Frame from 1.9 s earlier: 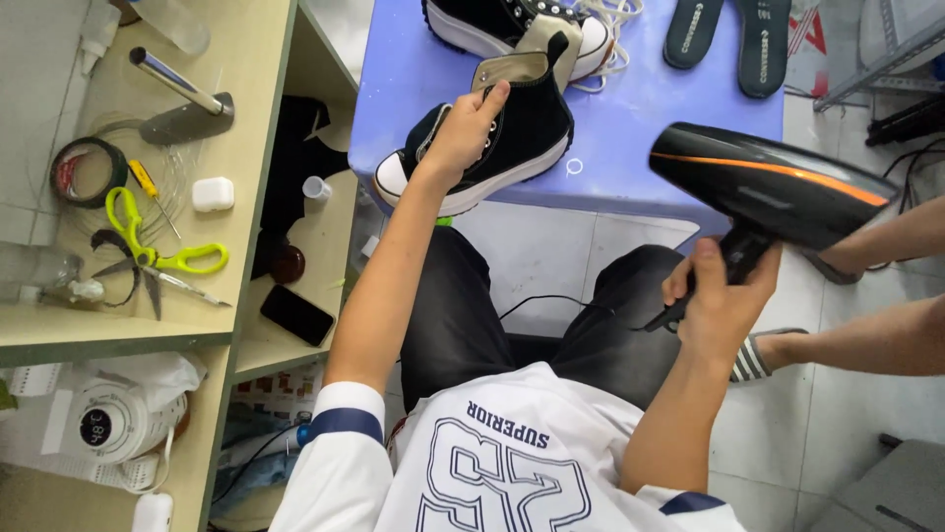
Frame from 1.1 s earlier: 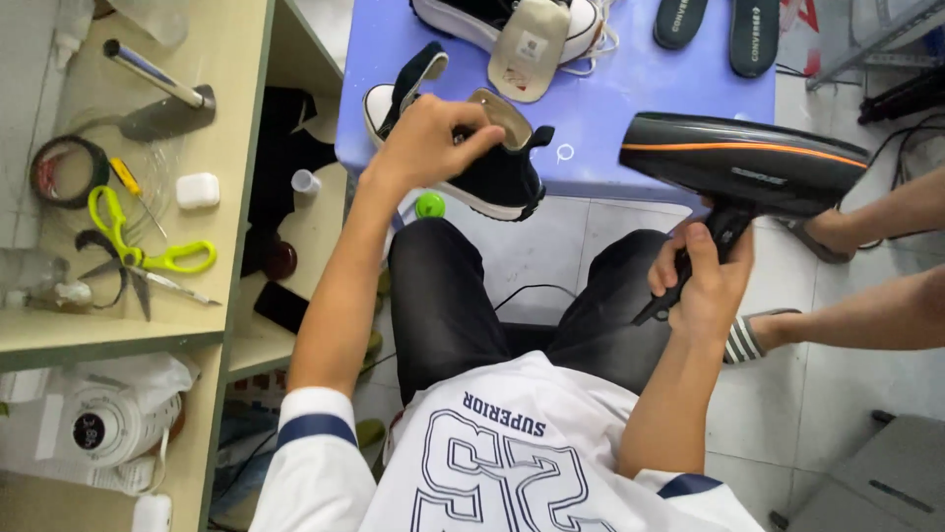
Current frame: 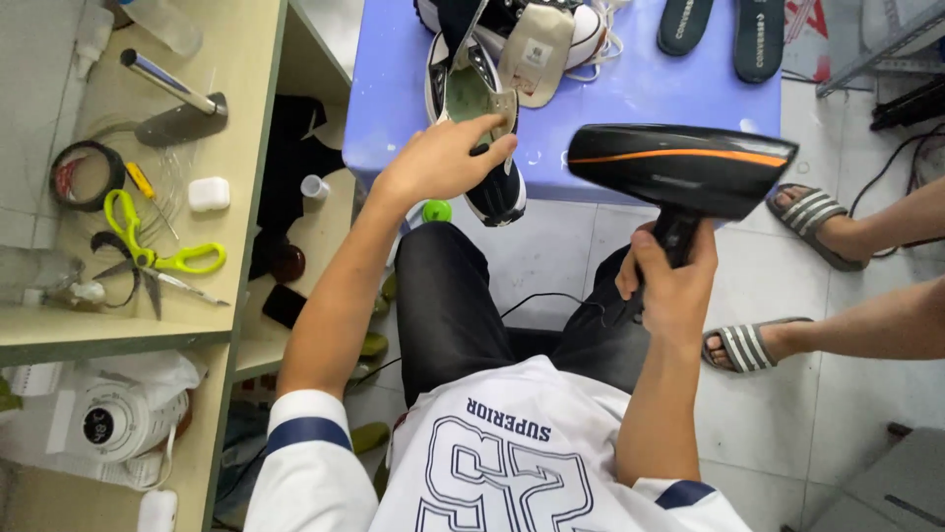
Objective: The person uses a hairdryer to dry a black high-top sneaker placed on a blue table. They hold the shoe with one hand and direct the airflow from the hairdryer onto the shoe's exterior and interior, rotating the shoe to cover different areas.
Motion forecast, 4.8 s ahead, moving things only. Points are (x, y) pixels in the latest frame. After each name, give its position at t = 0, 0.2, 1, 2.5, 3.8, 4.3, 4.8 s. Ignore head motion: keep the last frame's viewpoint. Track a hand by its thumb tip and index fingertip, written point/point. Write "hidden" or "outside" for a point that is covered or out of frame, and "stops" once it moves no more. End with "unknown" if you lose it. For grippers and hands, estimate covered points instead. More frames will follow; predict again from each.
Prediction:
black and orange hairdryer: (682, 171) (671, 175) (666, 173) (580, 128) (629, 114) (695, 134) (658, 70)
black high-top sneaker: (475, 126) (475, 133) (474, 142) (432, 137) (435, 126) (441, 137) (456, 133)
left hand: (517, 137)/(502, 122) (475, 152)/(495, 126) (429, 152)/(434, 140) (385, 107)/(396, 110) (375, 103)/(389, 103) (402, 115)/(411, 109) (474, 200)/(473, 197)
right hand: (640, 226)/(654, 221) (636, 232)/(645, 228) (641, 235)/(644, 225) (557, 193)/(575, 185) (601, 182)/(615, 166) (667, 196)/(678, 179) (646, 170)/(668, 149)

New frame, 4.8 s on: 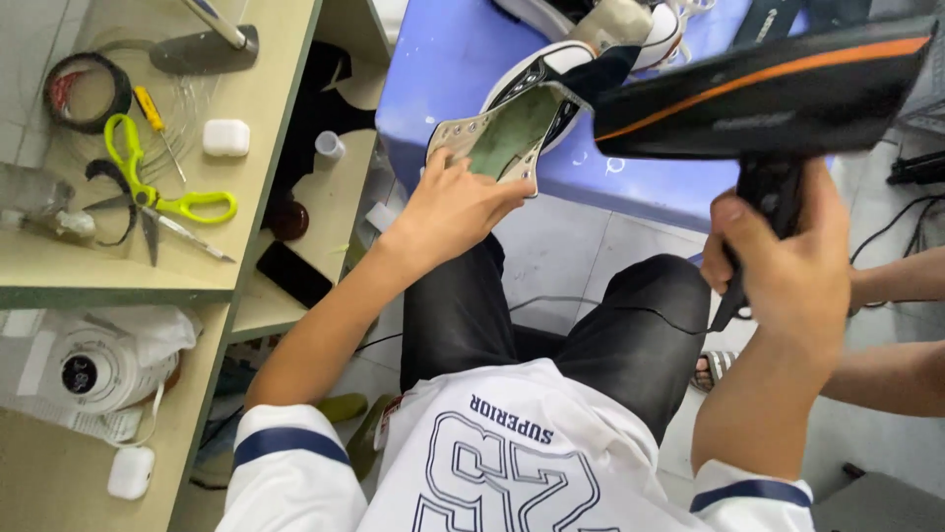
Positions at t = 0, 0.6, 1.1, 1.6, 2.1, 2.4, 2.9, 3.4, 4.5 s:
black and orange hairdryer: (768, 100) (694, 133) (667, 68) (683, 110) (695, 114) (732, 143) (782, 176) (779, 146) (737, 127)
black high-top sneaker: (509, 121) (508, 125) (489, 138) (470, 83) (483, 101) (488, 114) (466, 101) stops
left hand: (519, 197)/(517, 193) (459, 178)/(453, 160) (509, 207)/(421, 148) (403, 60)/(408, 57) (428, 85)/(428, 79) (446, 133)/(427, 104) (563, 199)/(602, 167) (481, 10)/(507, 30) (538, 50)/(524, 45)
right hand: (727, 205)/(755, 186) (663, 215)/(679, 201) (660, 167)/(672, 154) (636, 191)/(663, 183) (634, 186)/(661, 176) (689, 208)/(689, 189) (714, 232)/(743, 221) (701, 207)/(726, 198) (677, 195)/(695, 180)

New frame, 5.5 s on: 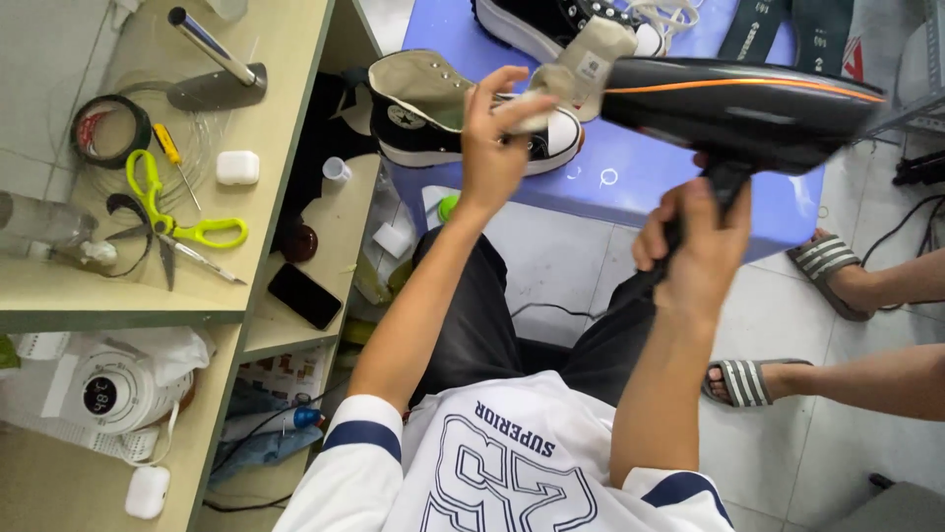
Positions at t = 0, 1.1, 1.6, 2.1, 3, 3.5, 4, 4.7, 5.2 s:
black and orange hairdryer: (741, 114) (690, 141) (710, 124) (691, 124) (674, 122) (665, 119) (667, 117) (711, 123) (702, 129)
left hand: (523, 122)/(554, 97) (491, 88)/(488, 73) (524, 107)/(517, 116) (527, 99)/(491, 52) (462, 59)/(451, 62) (458, 100)/(464, 84) (489, 87)/(478, 90) (497, 77)/(499, 90) (457, 92)/(473, 76)
right hand: (689, 180)/(699, 166) (665, 193)/(663, 191) (654, 192)/(673, 174) (665, 190)/(653, 172) (644, 181)/(644, 171) (653, 169)/(624, 207) (653, 172)/(655, 173) (667, 180)/(676, 180) (659, 185)/(665, 171)

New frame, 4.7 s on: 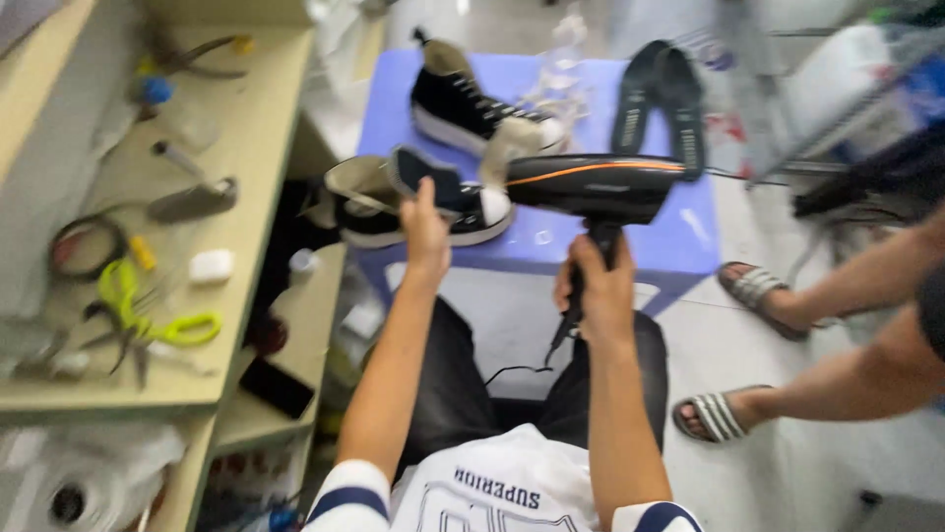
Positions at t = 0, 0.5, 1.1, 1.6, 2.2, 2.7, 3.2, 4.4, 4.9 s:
black and orange hairdryer: (598, 188) (593, 192) (584, 184) (573, 188) (559, 175) (587, 177) (567, 160) (558, 188) (539, 210)
left hand: (433, 171)/(437, 181) (401, 186)/(414, 172) (401, 182)/(432, 167) (440, 186)/(430, 183) (432, 188)/(408, 155) (458, 193)/(484, 199) (538, 235)/(549, 202) (412, 196)/(416, 194) (376, 185)/(350, 168)
right hand: (576, 234)/(585, 234) (571, 239)/(575, 227) (572, 234)/(569, 227) (559, 231)/(562, 224) (551, 226)/(546, 219) (555, 232)/(567, 215) (558, 238)/(568, 204) (547, 243)/(552, 231) (530, 261)/(531, 250)

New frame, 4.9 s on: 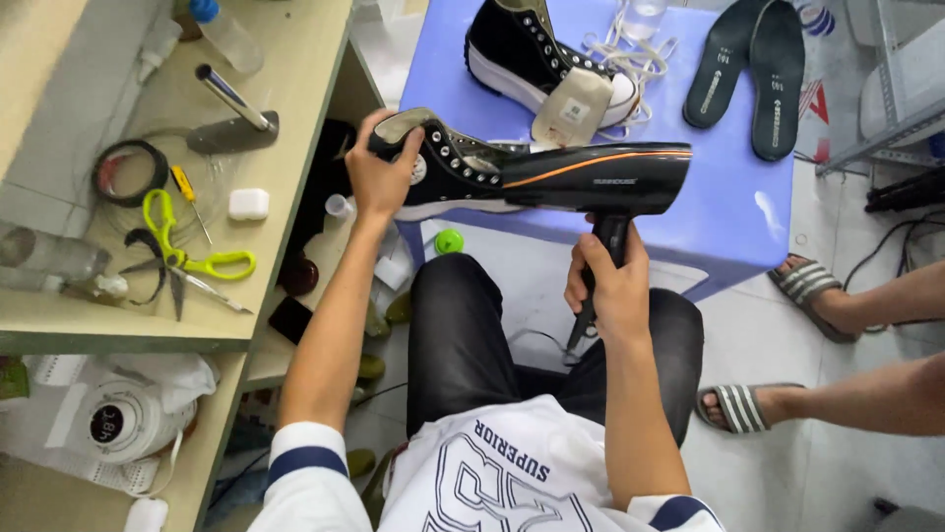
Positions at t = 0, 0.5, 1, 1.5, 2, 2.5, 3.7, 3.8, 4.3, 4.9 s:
black and orange hairdryer: (602, 177) (602, 177) (572, 180) (556, 183) (562, 161) (629, 150) (619, 166) (598, 166) (623, 169) (617, 167)
black high-top sneaker: (450, 168) (472, 165) (478, 167) (475, 164) (479, 166) (479, 171) (484, 171) (484, 169) stops
left hand: (423, 131)/(397, 109) (415, 124)/(425, 137) (401, 136)/(434, 138) (407, 138)/(449, 138) (406, 140)/(441, 139) (408, 146)/(444, 145) (416, 156)/(440, 156) (413, 148)/(442, 148) (418, 149)/(444, 148) (406, 156)/(407, 142)
right hand: (584, 233)/(585, 220) (568, 226)/(580, 217) (544, 239)/(556, 218) (544, 246)/(548, 231) (543, 224)/(550, 214) (592, 208)/(603, 199) (586, 226)/(602, 200) (577, 230)/(584, 213) (595, 239)/(606, 231) (588, 229)/(596, 212)

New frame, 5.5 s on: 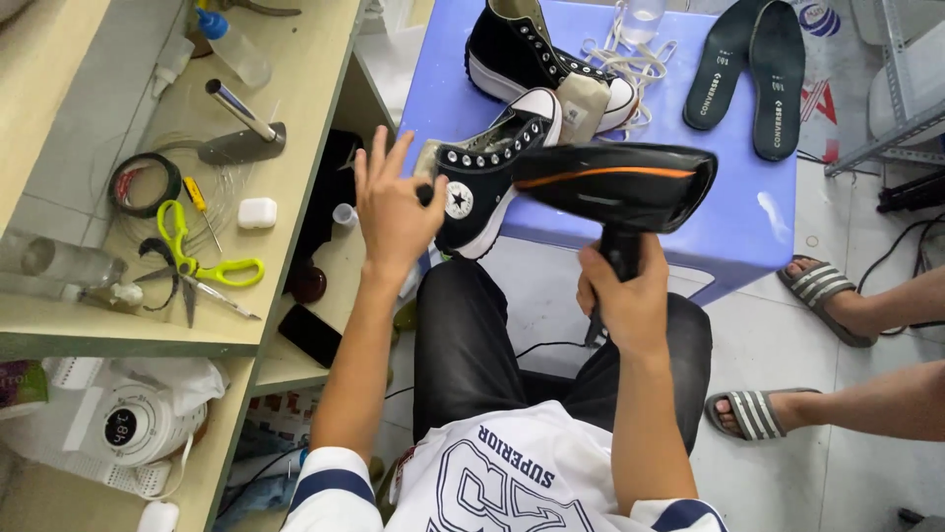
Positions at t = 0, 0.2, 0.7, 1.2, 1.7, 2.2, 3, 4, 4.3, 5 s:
black and orange hairdryer: (620, 186) (665, 195) (659, 209) (628, 206) (611, 212) (602, 199) (599, 179) (572, 150) (576, 155) (525, 199)
black high-top sneaker: (489, 174) (502, 169) (500, 172) (494, 178) (483, 186) (469, 208) (460, 194) (455, 193) stops
left hand: (443, 180)/(434, 186) (481, 210)/(472, 207) (503, 234)/(493, 234) (469, 179)/(483, 180) (463, 181)/(473, 169) (425, 202)/(434, 194) (412, 182)/(424, 177) stops
right hand: (589, 252)/(599, 234) (625, 257)/(636, 248) (629, 261)/(634, 251) (607, 265)/(614, 261) (593, 281)/(603, 240) (592, 266)/(594, 232) (589, 250)/(589, 222) (556, 221)/(564, 189) (565, 241)/(566, 210) (548, 273)/(544, 256)

